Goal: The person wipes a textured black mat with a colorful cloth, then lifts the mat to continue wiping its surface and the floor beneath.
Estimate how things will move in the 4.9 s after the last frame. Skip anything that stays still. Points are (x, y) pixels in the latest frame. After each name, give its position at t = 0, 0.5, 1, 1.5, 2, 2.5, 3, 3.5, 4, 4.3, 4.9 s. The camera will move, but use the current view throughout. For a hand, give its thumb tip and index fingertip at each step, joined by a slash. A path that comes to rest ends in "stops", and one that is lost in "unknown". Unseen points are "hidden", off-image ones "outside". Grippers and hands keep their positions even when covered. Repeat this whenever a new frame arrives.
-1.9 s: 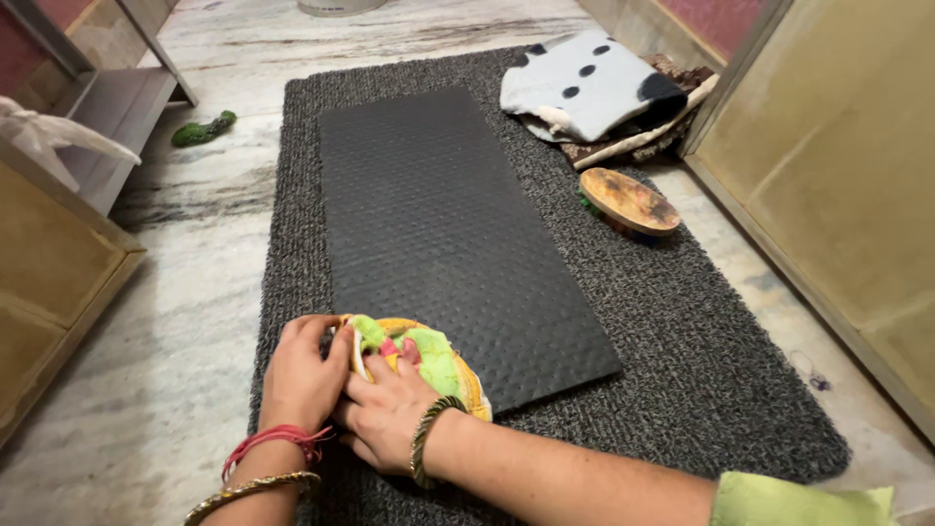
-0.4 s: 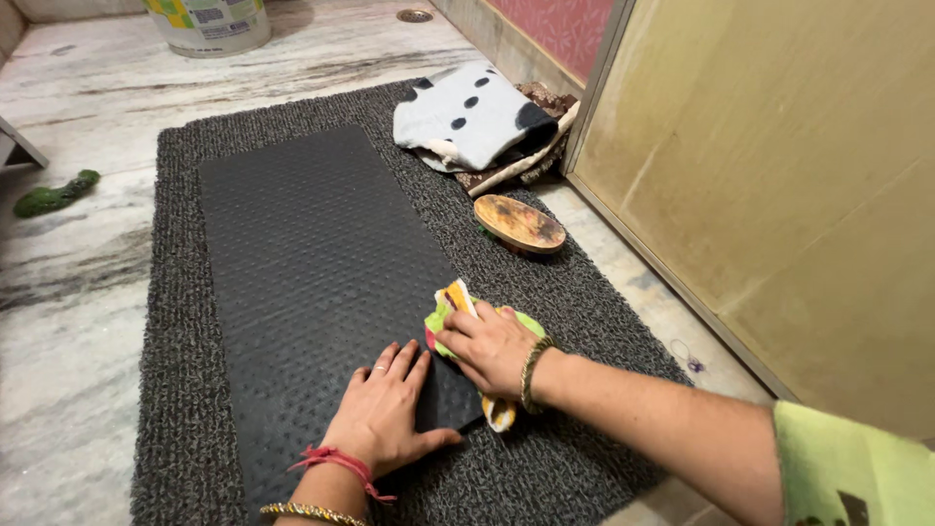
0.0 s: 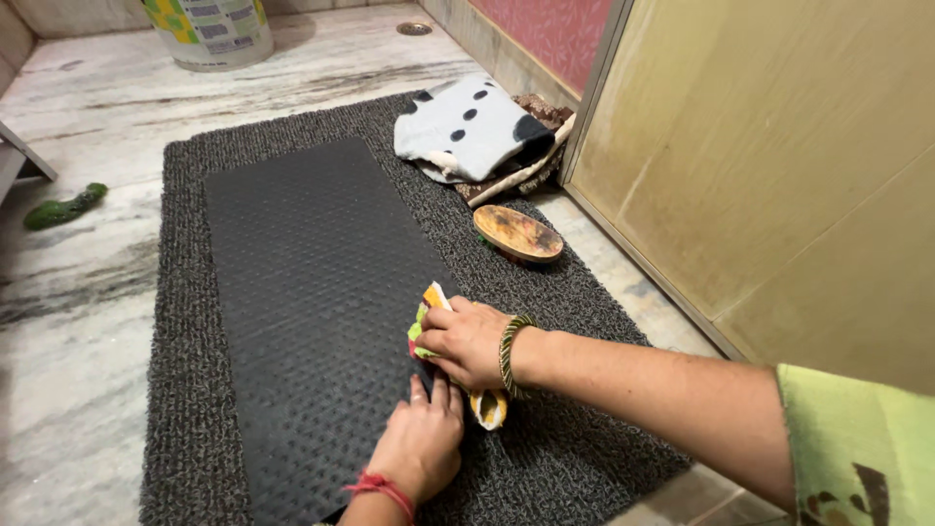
small black textured mat: (321, 307) (277, 263) (61, 138) outside outside outside outside outside outside (25, 277) outside
green, red and yellow cloth: (450, 348) (406, 259) outside hidden hidden (165, 10) (98, 148) (280, 303) (158, 257) (198, 21) (206, 47)
left hand: (444, 435)/(444, 382) (392, 309)/(391, 317) outside unknown
right hand: (435, 366)/(419, 350) (377, 264)/(364, 256) outside unknown

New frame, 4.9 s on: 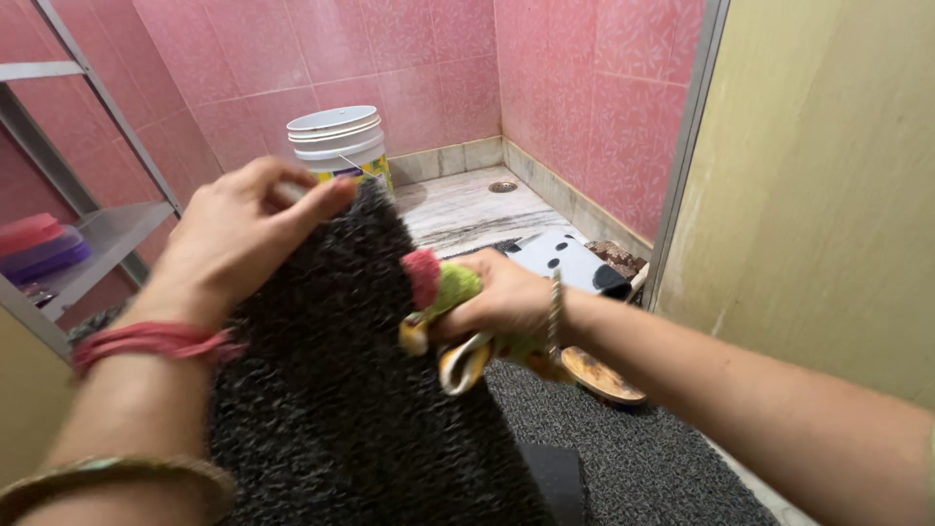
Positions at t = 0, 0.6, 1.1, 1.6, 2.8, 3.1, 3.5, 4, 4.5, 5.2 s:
small black textured mat: (336, 387) (322, 395) (296, 380) (302, 369) (299, 390) (322, 330) (374, 385) (394, 388) (369, 359) (373, 288)
green, red and yellow cloth: (450, 314) (387, 195) (410, 399) (399, 411) (355, 345) (384, 445) (377, 289) (421, 276) (403, 263) (363, 380)
left hand: (349, 196)/(308, 197) (319, 250)/(283, 254) (299, 231)/(262, 237) (324, 212)/(288, 220) (342, 187)/(303, 196) (342, 183)/(302, 190) (378, 179)/(348, 187) (367, 224)/(349, 202) (353, 146)/(312, 131) (324, 164)/(286, 157)
right hand: (434, 335)/(429, 315) (414, 286)/(381, 149) (461, 437)/(395, 414) (433, 439)/(397, 418) (361, 368)/(334, 326) (410, 481)/(378, 459) (423, 321)/(366, 265) (460, 285)/(407, 255) (388, 300)/(381, 272) (386, 406)/(354, 396)

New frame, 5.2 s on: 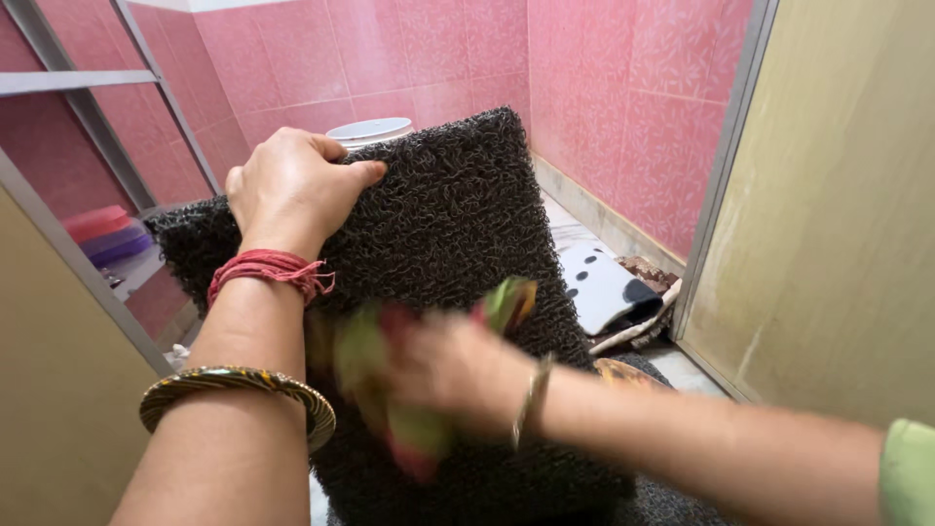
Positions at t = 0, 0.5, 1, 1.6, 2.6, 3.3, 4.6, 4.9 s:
small black textured mat: (416, 285) (414, 376) (439, 381) (470, 361) (465, 366) (442, 335) (409, 294) (407, 289)
green, red and yellow cloth: (402, 373) (381, 296) (423, 261) (488, 213) (371, 217) (357, 320) (473, 469) (415, 310)
left hand: (380, 167)/(345, 160) (370, 188)/(335, 182) (389, 226)/(377, 215) (301, 256)/(299, 266) (308, 244)/(352, 249) (274, 207)/(323, 210) (230, 193)/(271, 193) (236, 184)/(281, 184)
right hand: (423, 400)/(393, 387) (377, 321)/(369, 275) (425, 282)/(394, 207) (475, 235)/(459, 174) (370, 224)/(364, 164) (384, 327)/(362, 302) outside (426, 350)/(401, 304)

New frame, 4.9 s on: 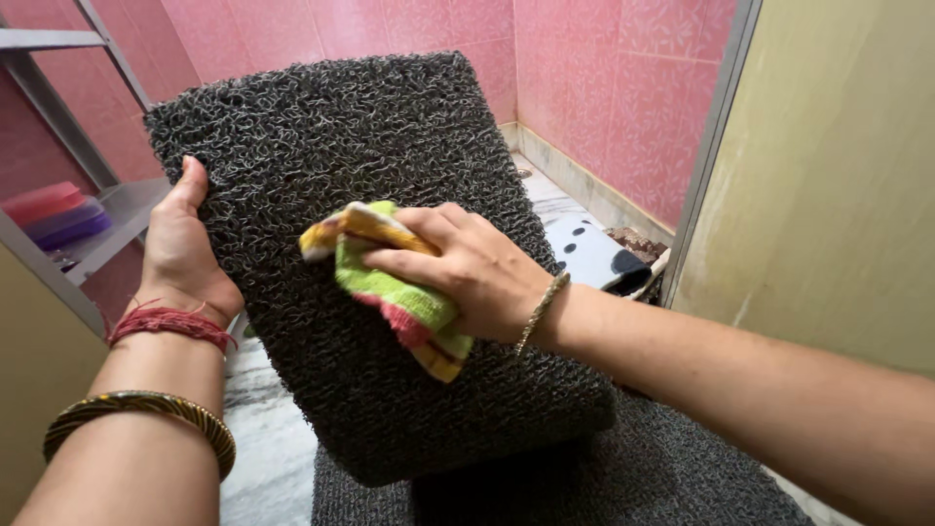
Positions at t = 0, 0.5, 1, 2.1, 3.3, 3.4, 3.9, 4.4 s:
small black textured mat: (387, 263) (408, 292) (377, 268) (390, 268) (356, 273) (356, 280) (373, 275) (380, 202)
green, red and yellow cloth: (394, 285) (457, 435) (483, 309) (503, 495) (542, 347) (542, 351) (515, 317) (521, 173)
left hand: (190, 151)/(242, 151) (233, 189)/(274, 192) (196, 163)/(243, 161) (192, 154)/(241, 150) (183, 168)/(226, 162) (185, 172)/(229, 168) (305, 323)/(303, 337) (268, 164)/(292, 176)
right hand: (408, 326)/(379, 278) (510, 487)/(482, 479) (496, 352)/(466, 305) outside/(509, 523) (544, 327)/(542, 276) (549, 327)/(538, 302) (523, 267)/(526, 259) (535, 114)/(534, 114)

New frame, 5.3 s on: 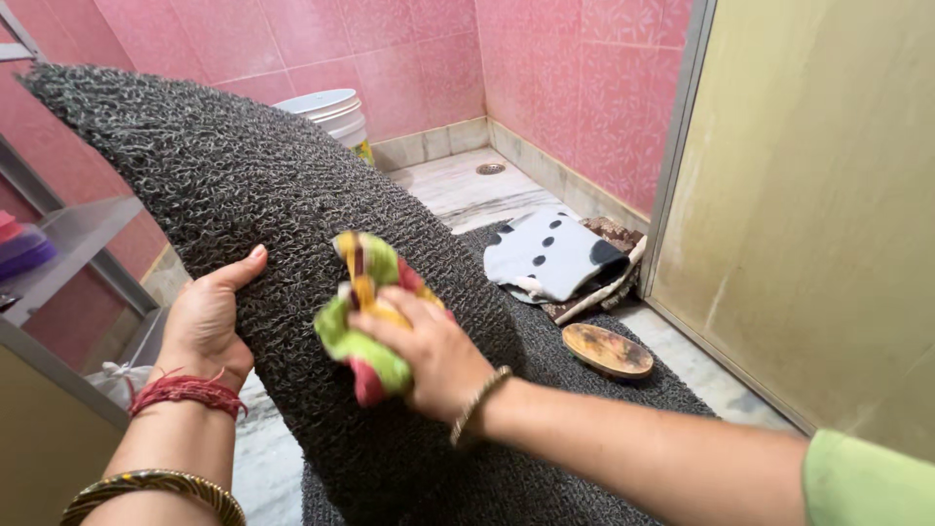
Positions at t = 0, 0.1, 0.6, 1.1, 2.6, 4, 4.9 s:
small black textured mat: (314, 270) (315, 272) (326, 313) (349, 256) (322, 267) (340, 276) (356, 281)
green, red and yellow cloth: (373, 321) (392, 375) (353, 292) (483, 430) (522, 380) (520, 444) (517, 298)
left hand: (261, 249)/(268, 240) (257, 248)/(266, 238) (265, 233)/(273, 228) (264, 200)/(278, 188) (228, 215)/(241, 202) (199, 183)/(220, 164) (233, 192)/(254, 173)
right hand: (384, 367)/(355, 319) (399, 424)/(373, 385) (345, 336)/(333, 272) (480, 443)/(466, 429) (522, 388)/(503, 364) (538, 453)/(499, 416) (533, 333)/(515, 266)

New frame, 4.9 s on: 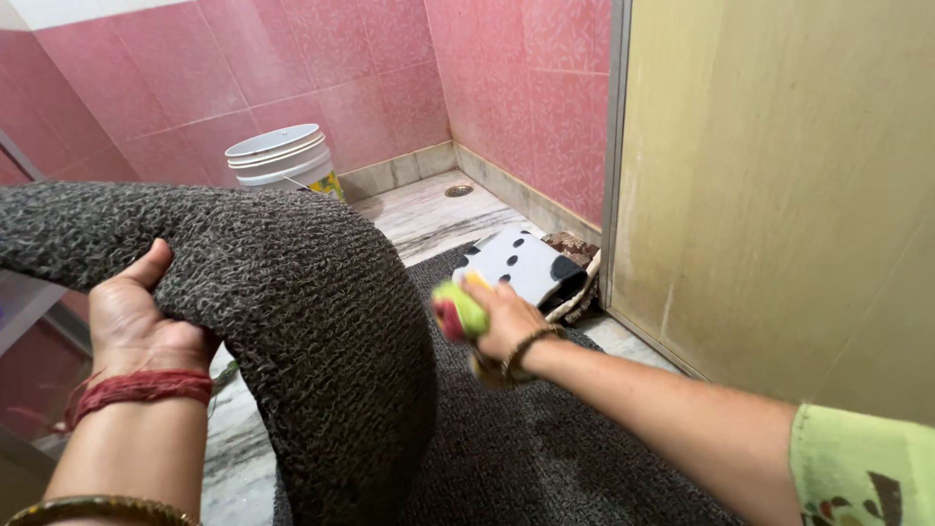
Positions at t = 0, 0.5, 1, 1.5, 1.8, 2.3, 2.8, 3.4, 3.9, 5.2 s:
small black textured mat: (299, 314) (285, 302) (289, 314) (305, 309) (278, 309) (285, 315) (293, 312) (316, 316) (302, 302) (309, 247)
green, red and yellow cloth: (465, 314) (510, 431) (362, 288) (421, 307) (338, 315) (446, 380) (443, 462) (483, 452) (512, 467) (546, 449)
left hand: (160, 238)/(182, 217) (170, 227)/(190, 206) (196, 235)/(220, 221) (208, 241)/(222, 227) (213, 248)/(230, 231) (183, 250)/(199, 240) (200, 254)/(217, 237) (218, 242)/(234, 230) (231, 237)/(246, 226) (244, 280)/(256, 256)
right hand: (482, 347)/(461, 283) (518, 432)/(491, 408) (422, 327)/(375, 268) (440, 335)/(424, 267) (365, 382)/(339, 311) (483, 418)/(438, 376) (479, 483)/(423, 458) (516, 464)/(476, 438) (545, 503)/(531, 465) (407, 182)/(446, 160)

